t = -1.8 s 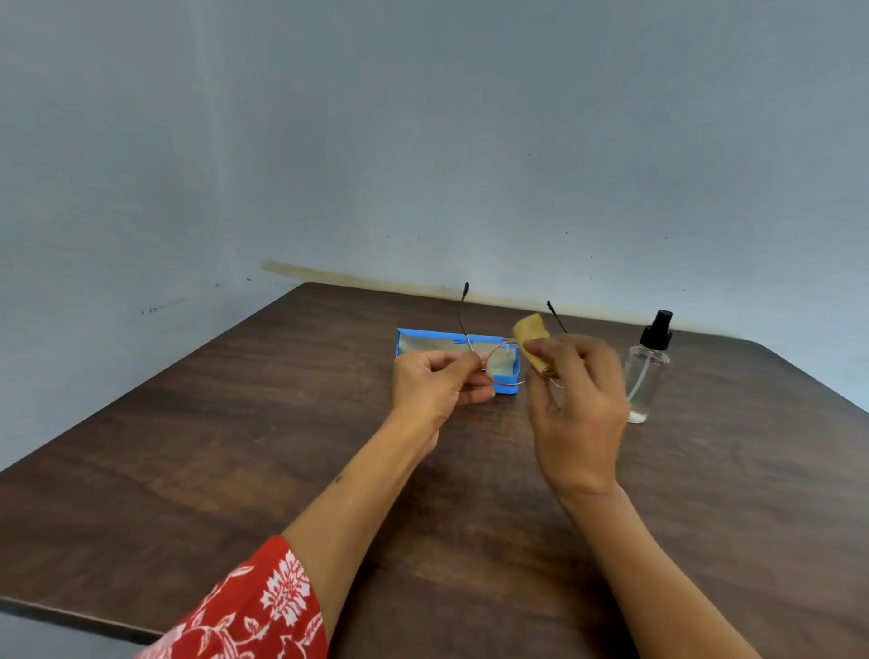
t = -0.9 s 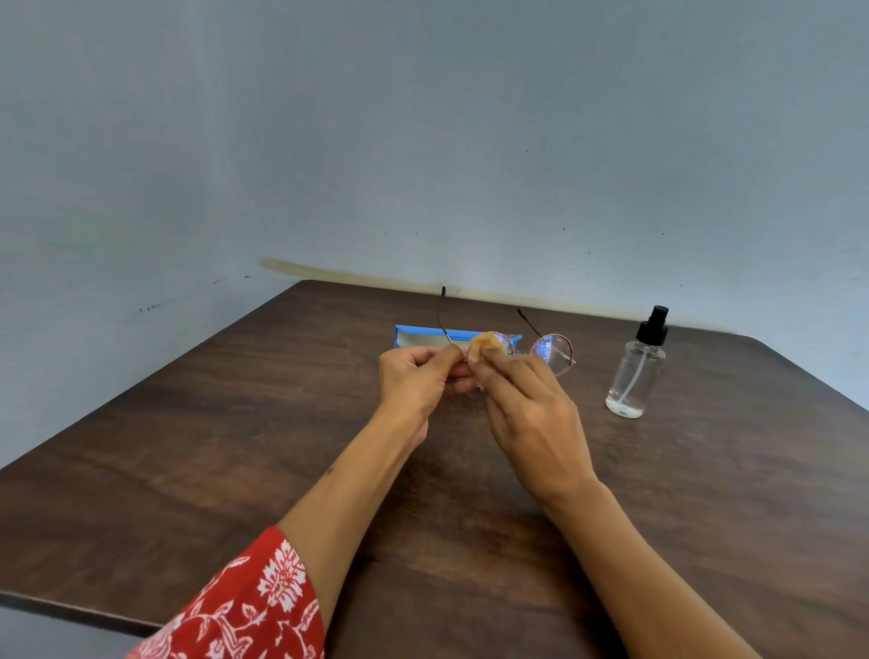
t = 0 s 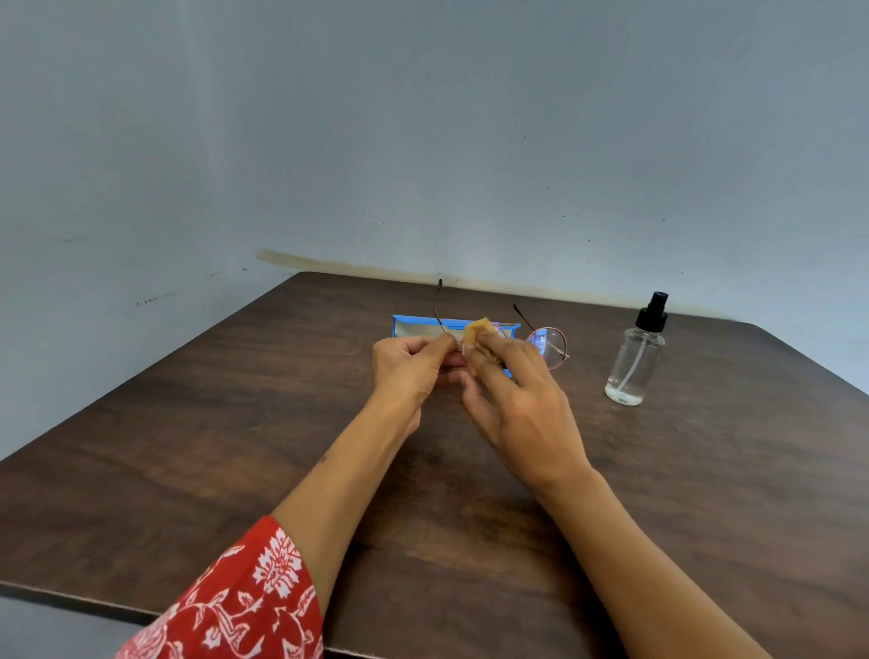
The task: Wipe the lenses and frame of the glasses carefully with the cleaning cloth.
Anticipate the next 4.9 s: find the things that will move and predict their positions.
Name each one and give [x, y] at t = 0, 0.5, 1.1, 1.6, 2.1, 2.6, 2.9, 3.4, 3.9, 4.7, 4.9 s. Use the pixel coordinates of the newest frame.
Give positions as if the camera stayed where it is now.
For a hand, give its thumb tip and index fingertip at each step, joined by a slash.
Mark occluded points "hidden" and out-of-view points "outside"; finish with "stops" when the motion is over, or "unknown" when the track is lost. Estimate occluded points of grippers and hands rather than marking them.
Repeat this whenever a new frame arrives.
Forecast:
round wire-frame glasses: [519, 349] [512, 344] [514, 348] [515, 345] [516, 349] [513, 349] [512, 346] [514, 346] [513, 344] [498, 339] [490, 333]
yellow cleaning cloth: [478, 334] [466, 335] [493, 328] [502, 324] [498, 327] [488, 330] [499, 327] [503, 323] [500, 321] [480, 342] [519, 333]
left hand: [456, 341]/[464, 348] [452, 334]/[461, 342] [455, 340]/[460, 350] [456, 339]/[460, 350] [456, 342]/[462, 353] [454, 342]/[459, 351] [451, 341]/[457, 352] [454, 339]/[458, 349] [451, 337]/[456, 346] [441, 334]/[445, 340] [436, 331]/[441, 334]
right hand: [474, 368]/[475, 341] [473, 370]/[462, 341] [495, 365]/[491, 334] [503, 364]/[500, 328] [501, 364]/[498, 332] [496, 365]/[487, 336] [504, 365]/[497, 332] [508, 363]/[504, 327] [508, 363]/[502, 323] [490, 376]/[479, 350] [522, 363]/[515, 336]

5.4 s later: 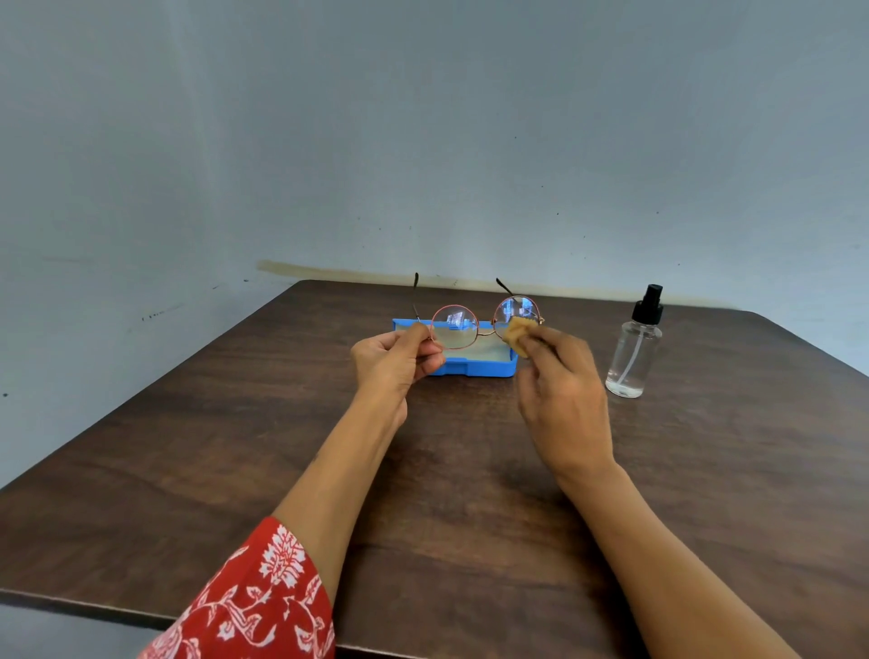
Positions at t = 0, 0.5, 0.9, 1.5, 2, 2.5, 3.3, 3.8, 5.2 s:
yellow cleaning cloth: [519, 333] [539, 317] [545, 320] [531, 320] [525, 321] [516, 325] [545, 319] stops
right hand: [531, 360]/[523, 330] [534, 344]/[539, 315] [543, 350]/[548, 318] [533, 354]/[535, 316] [532, 356]/[529, 321] [521, 363]/[519, 321] [549, 357]/[550, 313] [542, 361]/[546, 319] [536, 358]/[543, 313]

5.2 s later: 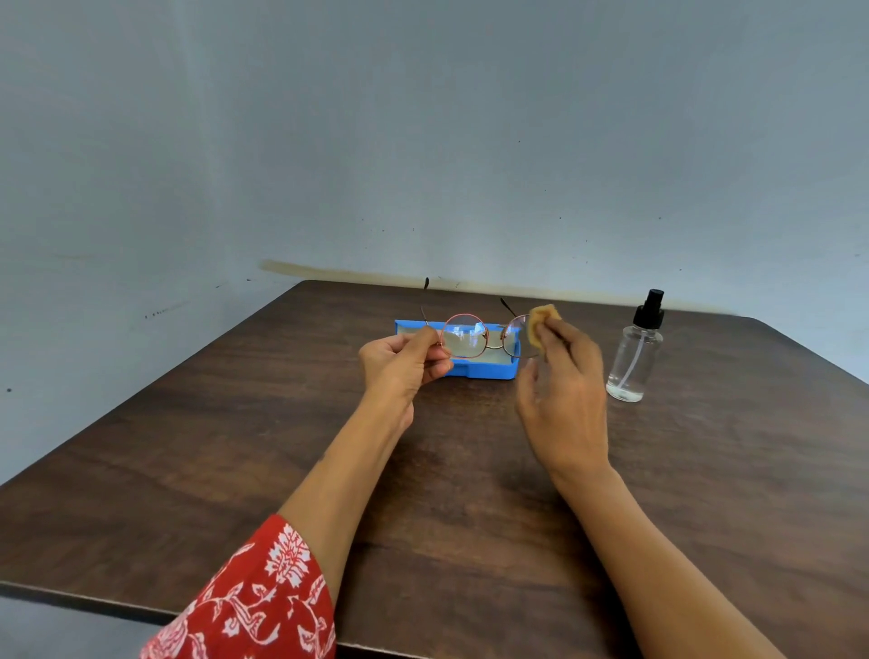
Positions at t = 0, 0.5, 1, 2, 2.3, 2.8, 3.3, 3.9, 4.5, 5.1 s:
yellow cleaning cloth: [540, 322] [547, 324] [549, 325] [534, 335] [506, 334] [518, 337] [509, 339] [527, 333] [508, 335] [493, 339]
right hand: [537, 362]/[545, 317] [543, 362]/[552, 322] [544, 365]/[554, 323] [533, 370]/[538, 332] [512, 370]/[509, 331] [519, 373]/[521, 335] [516, 372]/[512, 336] [526, 356]/[525, 329] [511, 362]/[509, 335] [493, 367]/[492, 342]

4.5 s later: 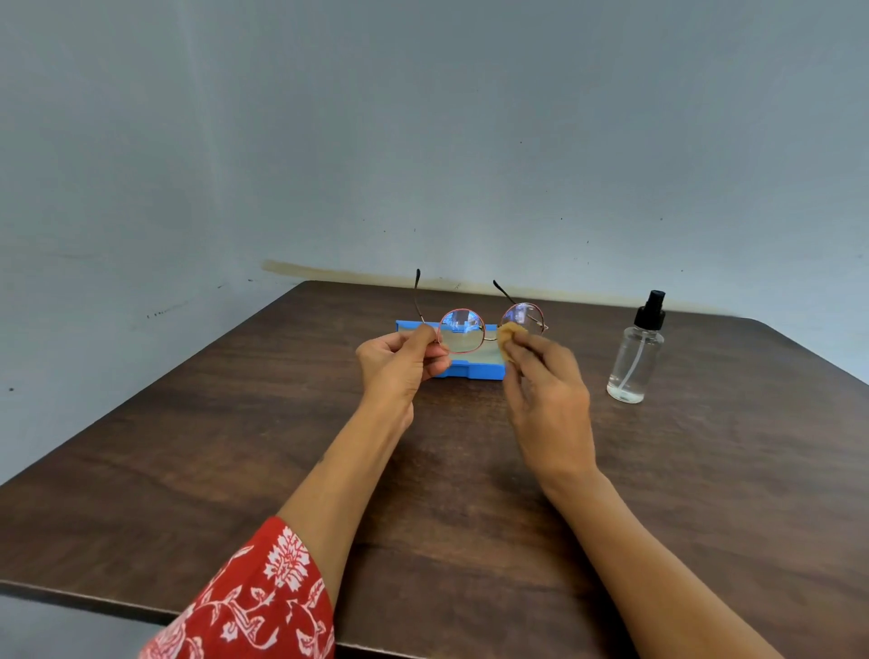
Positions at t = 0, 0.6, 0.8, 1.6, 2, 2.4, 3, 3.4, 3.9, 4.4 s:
round wire-frame glasses: [492, 332] [495, 329] [491, 327] [521, 367] [514, 368] [512, 368] [522, 395] [525, 399] stops
yellow cleaning cloth: [509, 336] [494, 340] [484, 348] [582, 366] [574, 364] [560, 362] [580, 374] [579, 376] [585, 366] [587, 366]
left hand: [439, 334]/[442, 338] [440, 335]/[443, 340] [437, 332]/[440, 337] [463, 337]/[468, 338] [460, 337]/[463, 339] [457, 340]/[459, 341] [470, 385]/[470, 378] [476, 396]/[475, 385] stops
right hand: [511, 363]/[510, 336] [494, 368]/[493, 342] [490, 375]/[485, 346] [585, 362]/[591, 355] [612, 370]/[592, 344] [551, 363]/[566, 346] [571, 369]/[584, 357] [573, 370]/[586, 360] [580, 362]/[594, 351] [584, 364]/[594, 353]

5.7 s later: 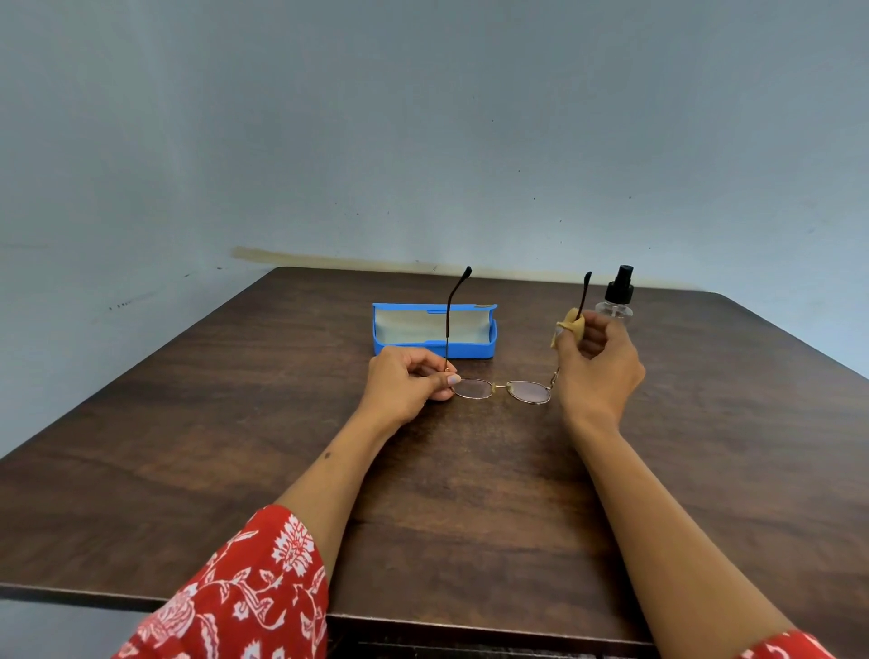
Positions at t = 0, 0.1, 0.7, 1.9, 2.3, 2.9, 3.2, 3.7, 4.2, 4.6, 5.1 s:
round wire-frame glasses: [501, 380] [501, 379] [502, 379] [505, 387] [506, 386] [504, 385] [506, 381] [524, 381] [524, 375] [526, 384] [527, 384]
yellow cleaning cloth: [569, 329] [558, 340] [561, 340] [590, 295] [601, 276] [553, 268] [469, 325] [447, 352] [444, 341] [449, 330] [449, 329]
left hand: [456, 380]/[455, 372] [455, 378]/[454, 370] [455, 379]/[455, 371] [461, 383]/[460, 375] [460, 382]/[458, 376] [458, 380]/[457, 374] [457, 378]/[456, 372] [445, 376]/[456, 368] [430, 379]/[449, 362] [439, 381]/[452, 368] [442, 380]/[452, 367]
right hand: [567, 325]/[576, 313] [556, 338]/[564, 328] [560, 338]/[569, 325] [584, 295]/[595, 280] [592, 274]/[608, 260] [557, 280]/[567, 250] [463, 334]/[469, 308] [441, 351]/[444, 338] [438, 342]/[443, 334] [446, 332]/[450, 320] [445, 331]/[449, 321]

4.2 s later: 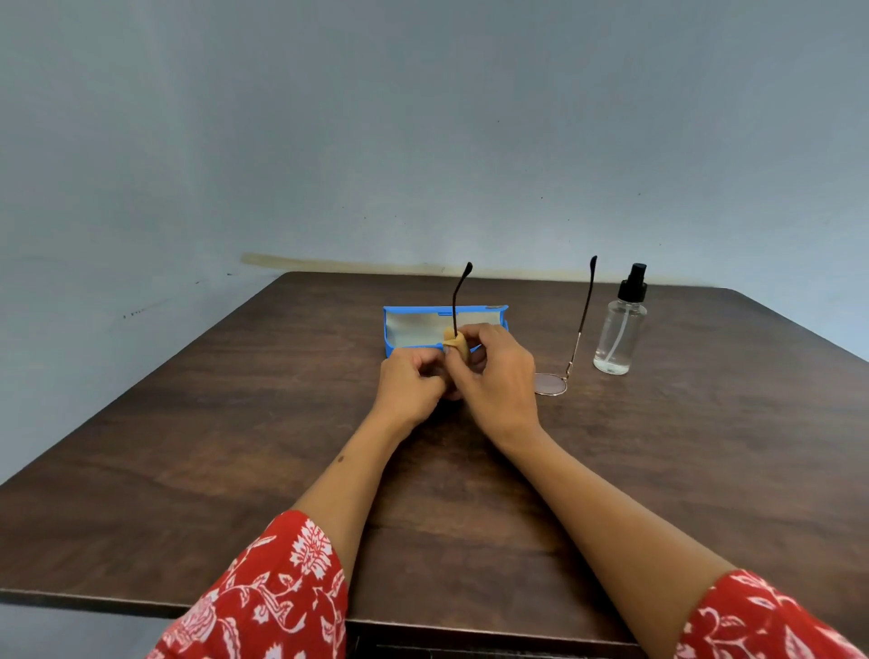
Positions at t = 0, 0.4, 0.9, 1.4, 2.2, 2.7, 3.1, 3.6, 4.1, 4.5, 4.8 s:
round wire-frame glasses: [536, 376] [539, 386] [540, 386] [536, 377] [532, 369] [534, 375] [535, 375] [538, 379] [543, 390] stops
yellow cleaning cloth: [456, 344] [461, 333] [461, 331] [455, 327] [451, 337] [451, 329] [453, 330] [455, 328] [464, 296] [471, 284] [460, 315]
left hand: [442, 382]/[460, 365] [451, 384]/[465, 370] [454, 383]/[464, 370] [450, 379]/[463, 364] [442, 381]/[463, 362] [447, 382]/[462, 364] [447, 383]/[463, 367] [455, 381]/[466, 367] [464, 384]/[469, 377] stops
right hand: [450, 345]/[455, 336] [458, 335]/[462, 323] [457, 334]/[460, 324] [451, 329]/[455, 320] [446, 337]/[447, 327] [450, 330]/[449, 320] [450, 331]/[450, 321] [453, 331]/[451, 320] [458, 302]/[464, 291] [467, 291]/[475, 277] [454, 319]/[457, 311]

